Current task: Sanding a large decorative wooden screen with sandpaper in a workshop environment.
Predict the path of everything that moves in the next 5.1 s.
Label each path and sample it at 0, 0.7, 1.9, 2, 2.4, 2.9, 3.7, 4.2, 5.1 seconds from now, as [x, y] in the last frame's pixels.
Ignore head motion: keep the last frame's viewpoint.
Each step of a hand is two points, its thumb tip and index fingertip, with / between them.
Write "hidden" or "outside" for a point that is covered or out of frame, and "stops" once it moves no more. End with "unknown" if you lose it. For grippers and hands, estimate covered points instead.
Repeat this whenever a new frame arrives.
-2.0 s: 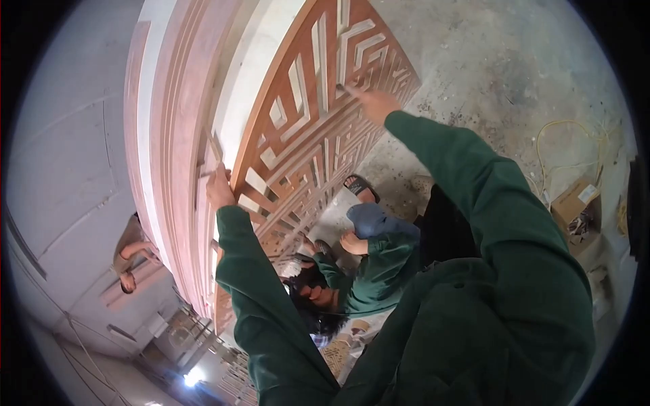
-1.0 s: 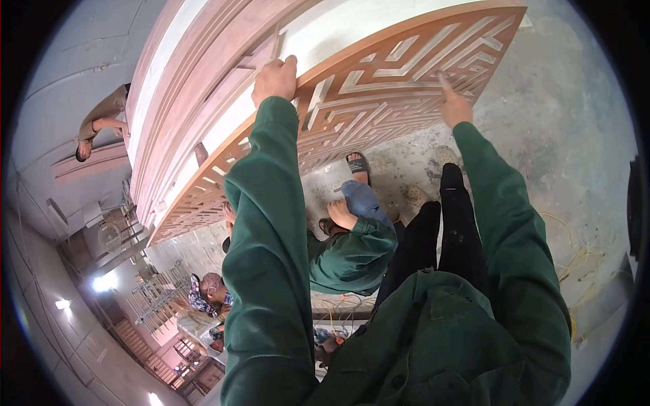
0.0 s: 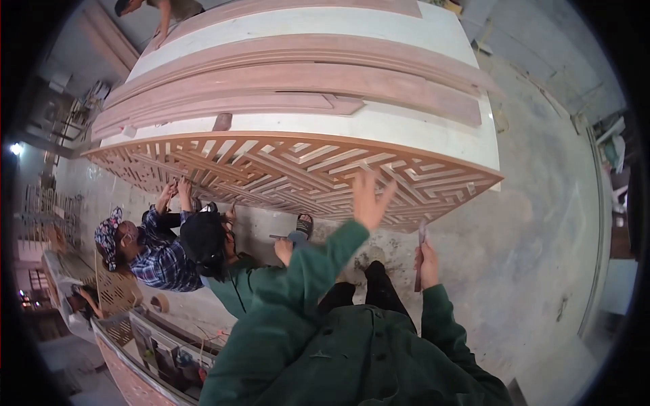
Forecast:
sandpaper-wrapped sanding stick: [421, 249] [355, 201] [339, 184] [339, 184] [351, 183] [337, 182] [330, 239] [326, 272] [330, 270]
large wooden lattice screen: [284, 178] [268, 193] [285, 189] [287, 188] [292, 190] [279, 190] [213, 187] [210, 189] [254, 189]
left hand: [393, 189]/[376, 171] [359, 208]/[352, 205] [355, 189]/[351, 180] [354, 189]/[352, 181] [363, 190]/[358, 177] [350, 190]/[344, 175] [333, 249]/[326, 238] [335, 275]/[324, 271] [340, 276]/[330, 272]
right hand: [422, 244]/[424, 230] [402, 150]/[399, 133] [388, 158]/[393, 153] [389, 156]/[394, 152] [389, 153]/[395, 151] [384, 147]/[392, 145] [377, 150]/[383, 146] [377, 156]/[370, 140] [375, 144]/[383, 142]

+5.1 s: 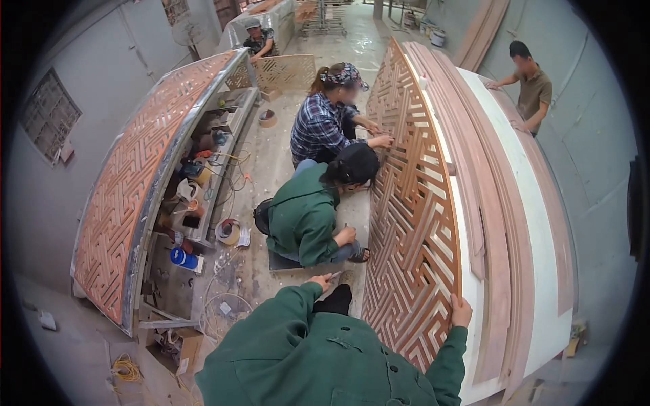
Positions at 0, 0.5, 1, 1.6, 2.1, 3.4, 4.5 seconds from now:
sandpaper-wrapped sanding stick: [334, 275] [342, 272] [337, 271] [345, 266] [392, 281] [414, 286] [412, 283]
large wooden lattice screen: [406, 203] [410, 198] [408, 194] [414, 193] [410, 217] [419, 181] [417, 189]
left hand: [330, 284]/[331, 275] [337, 281]/[340, 271] [335, 278]/[335, 268] [344, 270]/[343, 266] [386, 287]/[394, 280] [413, 288]/[417, 285] [414, 290]/[418, 289]
right hand: [454, 297]/[455, 305] [453, 297]/[455, 305] [453, 298]/[454, 304] [451, 303]/[453, 306] [449, 288]/[452, 291] [446, 286]/[452, 293] [446, 289]/[451, 296]

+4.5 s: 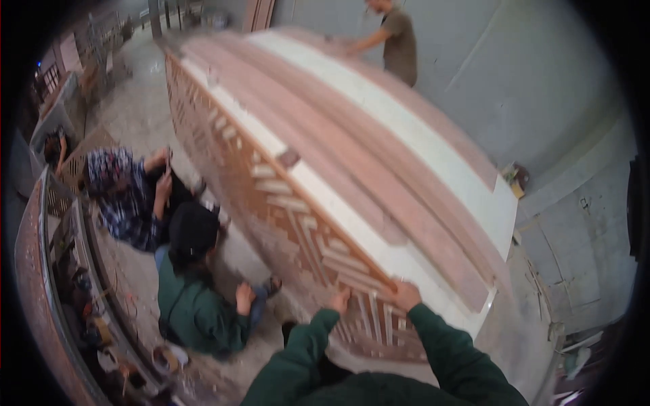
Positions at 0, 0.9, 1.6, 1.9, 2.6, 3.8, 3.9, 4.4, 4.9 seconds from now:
sandpaper-wrapped sanding stick: [340, 288] [349, 294] [344, 298] [348, 301] [348, 298] [340, 291] [336, 286] [347, 295] [344, 294]
large wooden lattice screen: [269, 213] [285, 235] [283, 240] [288, 241] [290, 242] [290, 253] [290, 255] [290, 254] [290, 243]
left hand: [348, 294]/[350, 287] [352, 302]/[354, 293] [346, 309]/[352, 293] stops

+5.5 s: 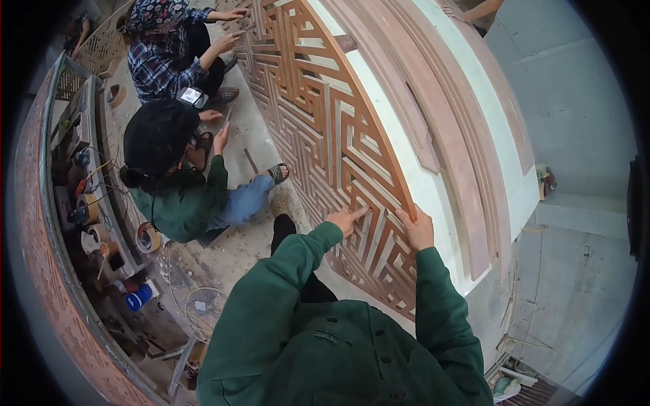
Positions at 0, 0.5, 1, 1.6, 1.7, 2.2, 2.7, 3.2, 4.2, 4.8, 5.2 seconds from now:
sandpaper-wrapped sanding stick: [351, 210] [352, 201] [352, 196] [348, 198] [347, 199] [345, 200] [343, 201] [353, 201] [353, 204] [353, 209] [338, 216]
large wooden lattice screen: [315, 127] [295, 109] [295, 101] [316, 81] [299, 89] [311, 80] [313, 89] [301, 114] [322, 157] [310, 152] [306, 116]
left hand: [348, 223]/[367, 209] [355, 218]/[367, 203] [354, 216]/[367, 201] [354, 212]/[367, 197] [347, 211]/[358, 195] [345, 210]/[350, 196] [347, 205]/[346, 196] [361, 204]/[359, 196] [358, 204]/[357, 199] [351, 216]/[354, 205] [334, 229]/[335, 205]
right hand: [400, 211]/[405, 209] [401, 208]/[405, 204] [397, 205]/[400, 202] [396, 207]/[401, 205] [386, 205]/[392, 204] [387, 204]/[390, 201] [388, 210]/[391, 210] [401, 210]/[405, 207] [394, 213]/[398, 211] [394, 214]/[399, 212] [395, 215]/[412, 204]

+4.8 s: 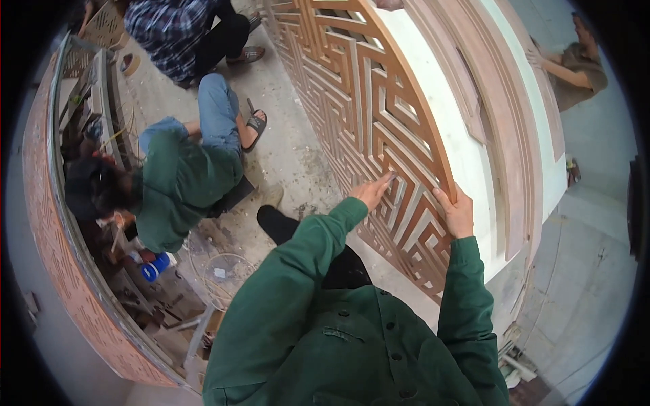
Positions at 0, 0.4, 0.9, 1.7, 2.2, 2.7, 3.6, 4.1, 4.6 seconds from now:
sandpaper-wrapped sanding stick: [388, 178] [374, 184] [395, 236] [378, 164] [380, 159] [379, 154] [382, 159] [380, 156] [380, 168]
large wooden lattice screen: [350, 107] [348, 64] [395, 103] [394, 138] [390, 135] [393, 136] [394, 132] [391, 129] [389, 130]
left hand: [386, 185]/[390, 173] [369, 199]/[372, 171] [378, 237]/[398, 221] [453, 121]/[429, 106] [450, 122]/[426, 107] [452, 120]/[427, 104] [451, 117]/[425, 104] [453, 117]/[426, 101] [453, 113]/[424, 96]
right hand: [438, 189]/[441, 188] [438, 191]/[458, 181] [396, 227]/[386, 220] [373, 165]/[378, 167] [377, 159]/[387, 157] [367, 153]/[383, 150] [370, 157]/[385, 154] [366, 158]/[384, 154] [363, 168]/[385, 168]

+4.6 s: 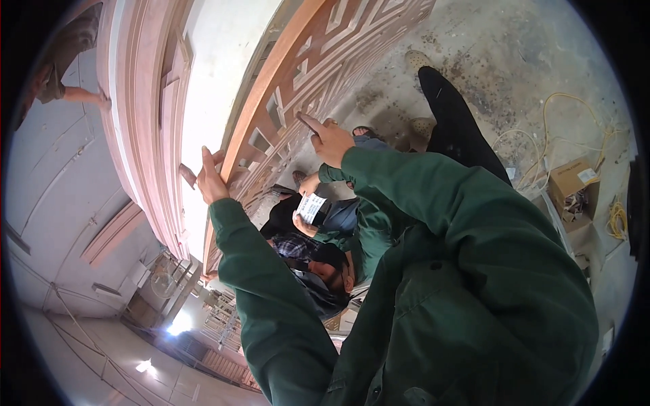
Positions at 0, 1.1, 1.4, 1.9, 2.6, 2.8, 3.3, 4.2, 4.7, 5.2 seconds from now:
sandpaper-wrapped sanding stick: [307, 122] [301, 117] [302, 116] [298, 116] [299, 114] [298, 117] [303, 109] [301, 116] [299, 110] [304, 115]
right hand: [317, 139]/[303, 117] [304, 130]/[294, 109] [306, 134]/[294, 107] [303, 133]/[292, 106] [311, 134]/[294, 108] [309, 136]/[292, 110] [311, 131]/[295, 104] [311, 135]/[294, 109] [311, 130]/[293, 103] [320, 135]/[301, 110]

